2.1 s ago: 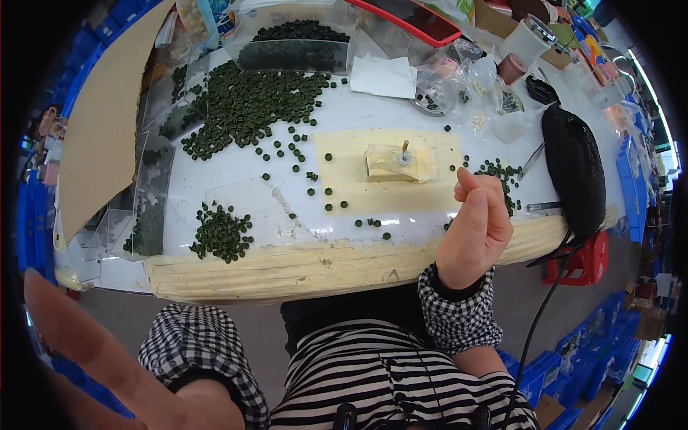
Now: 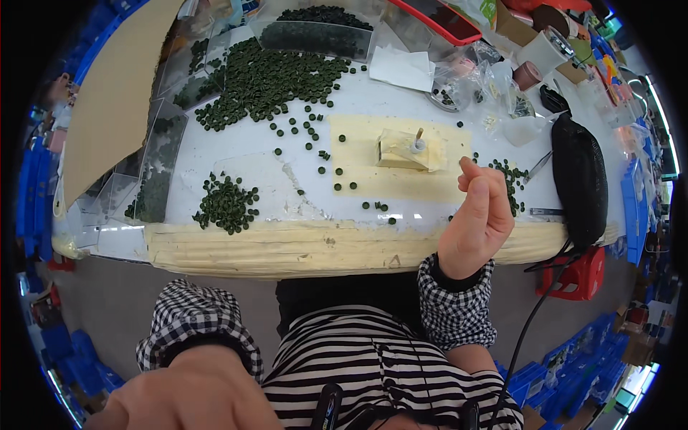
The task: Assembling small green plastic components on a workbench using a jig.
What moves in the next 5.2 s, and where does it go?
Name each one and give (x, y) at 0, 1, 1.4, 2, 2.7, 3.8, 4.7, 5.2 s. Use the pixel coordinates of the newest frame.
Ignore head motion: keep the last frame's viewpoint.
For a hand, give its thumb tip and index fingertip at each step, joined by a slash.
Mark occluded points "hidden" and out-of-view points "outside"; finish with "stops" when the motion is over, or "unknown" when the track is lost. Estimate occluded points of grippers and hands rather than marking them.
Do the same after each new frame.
thin glue applicator stick: (418, 134) (418, 134) (418, 134) (418, 134) hidden (404, 155) (419, 131) (419, 131)
small green plastic piece: hidden hidden hidden hidden hidden (392, 162) (379, 151) (381, 151)
right hand: (476, 181)/(460, 162) (460, 182)/(452, 168) (473, 179)/(456, 164) (468, 175)/(458, 159) (419, 137)/(425, 130) (438, 141)/(435, 140) (462, 143)/(469, 127) (489, 170)/(493, 171)

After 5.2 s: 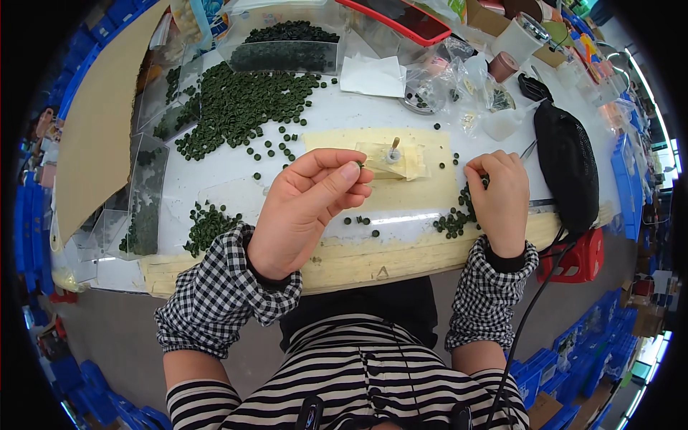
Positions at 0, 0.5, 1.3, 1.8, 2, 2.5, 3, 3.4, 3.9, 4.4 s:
small green plastic piece: (360, 166) (365, 171) (373, 181) stops
small green plastic cap: hidden (437, 169) (397, 171) (393, 175) (387, 178) (383, 180) (375, 180) (378, 178) (374, 182) (379, 179)
left hand: (346, 168)/(361, 158) (353, 174)/(366, 162) (361, 186)/(373, 172) (359, 186)/(369, 172) (363, 190)/(373, 175) (362, 186)/(372, 175) (359, 185)/(370, 175) (365, 192)/(372, 164) (359, 190)/(367, 174) (364, 194)/(371, 172)
right hand: (474, 170)/(479, 172) (445, 175)/(449, 167) (399, 182)/(401, 171) (397, 185)/(398, 173) (392, 189)/(394, 177) (391, 190)/(394, 179) (387, 196)/(383, 180) (388, 199)/(384, 178) (382, 205)/(376, 184) (386, 204)/(383, 178)

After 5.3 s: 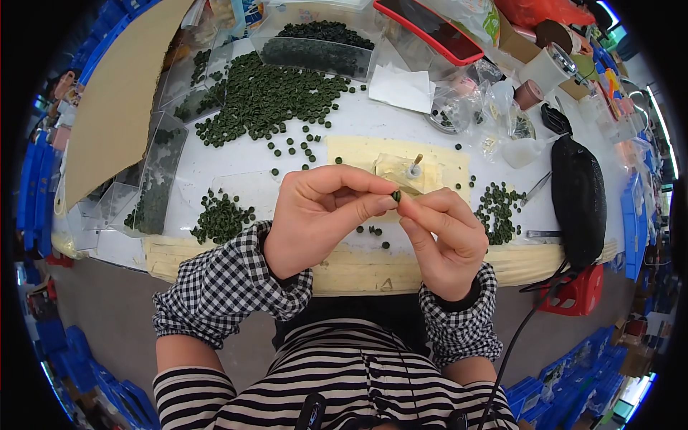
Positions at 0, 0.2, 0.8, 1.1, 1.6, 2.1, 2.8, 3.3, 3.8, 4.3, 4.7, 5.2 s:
small green plastic piece: (394, 196) (395, 193) (395, 194) (396, 195) (394, 197) (393, 196) (394, 194) (396, 194) (376, 212) hidden hidden hidden
small green plastic cap: (398, 196) (399, 193) (397, 194) (399, 194) (397, 197) (396, 196) (397, 194) (399, 194) (377, 212) hidden hidden hidden
handful of green plastic pieces: (373, 230) (373, 230) (373, 230) (373, 230) (373, 230) (373, 230) (373, 230) (373, 230) (373, 230) (373, 230) (373, 230) (335, 171)
left hand: (381, 206)/(391, 187) (382, 203)/(393, 184) (382, 204)/(391, 185) (381, 204)/(392, 185) (382, 205)/(391, 187) (381, 204)/(390, 189) (382, 203)/(390, 183) (382, 206)/(394, 187) (365, 213)/(371, 204) (297, 174)/(300, 164) (301, 241)/(320, 213) (347, 233)/(373, 220)
right hand: (402, 220)/(401, 194) (404, 219)/(405, 191) (402, 221)/(398, 194) (405, 220)/(402, 192) (401, 223)/(398, 196) (400, 222)/(395, 196) (403, 220)/(400, 192) (405, 219)/(402, 191) (422, 205)/(424, 181) (427, 202)/(431, 179) stops

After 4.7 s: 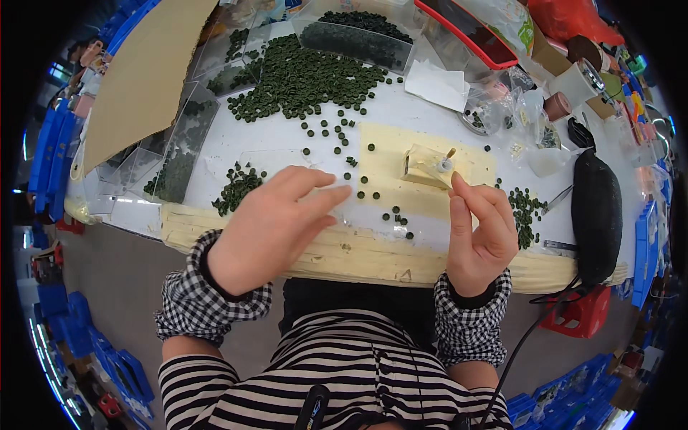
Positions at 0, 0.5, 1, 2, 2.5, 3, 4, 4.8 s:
small green plastic piece: hidden hidden hidden hidden hidden (293, 179) (400, 202) (413, 197)
handful of green plastic pieces: (397, 217) (364, 152) (338, 103) hidden hidden hidden hidden hidden
left hand: (327, 222)/(350, 195) (373, 220)/(399, 210) (327, 101)/(338, 90) (271, 198)/(283, 173) (283, 203)/(296, 184) (280, 182)/(289, 173) (409, 209)/(437, 191) (416, 202)/(439, 206)

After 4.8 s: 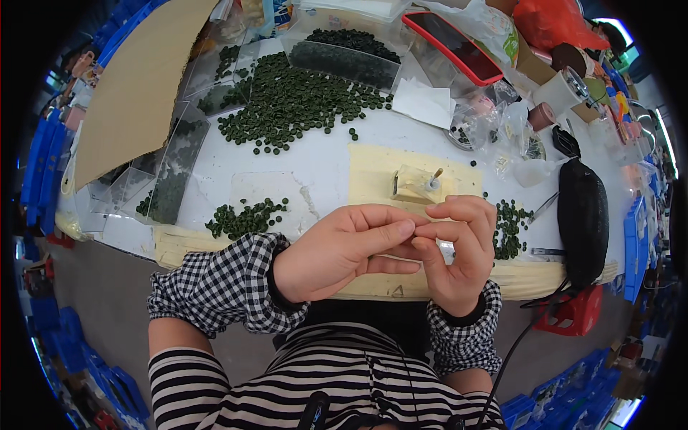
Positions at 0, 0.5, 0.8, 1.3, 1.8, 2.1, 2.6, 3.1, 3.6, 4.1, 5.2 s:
thin glue applicator stick: (437, 174) (437, 174) (437, 174) (439, 175) (418, 204) (419, 204) (442, 176) stops
small green plastic piece: (402, 218) (410, 215) (401, 195) (400, 195) (404, 206) (405, 207) (403, 205) (403, 206) (402, 205) (406, 214) (406, 214)
small green plastic cap: hidden hidden hidden hidden hidden hidden hidden (500, 206) (475, 196) (414, 210) (408, 214)
left hand: (406, 223)/(428, 225) (396, 211)/(415, 210) (388, 195)/(406, 188) (387, 192)/(406, 188) (391, 201)/(411, 200) (394, 201)/(412, 202) (390, 203)/(407, 198) (390, 203)/(406, 199) (390, 203)/(406, 197) (392, 208)/(407, 209) (394, 208)/(405, 212)
right hand: (415, 237)/(423, 229) (424, 229)/(430, 207) (445, 179)/(451, 163) (456, 182)/(464, 175) (450, 185)/(446, 185) (447, 184)/(444, 185) (449, 171)/(461, 172) (506, 214)/(509, 212) (483, 205)/(486, 200) (418, 222)/(422, 211) (416, 238)/(411, 215)

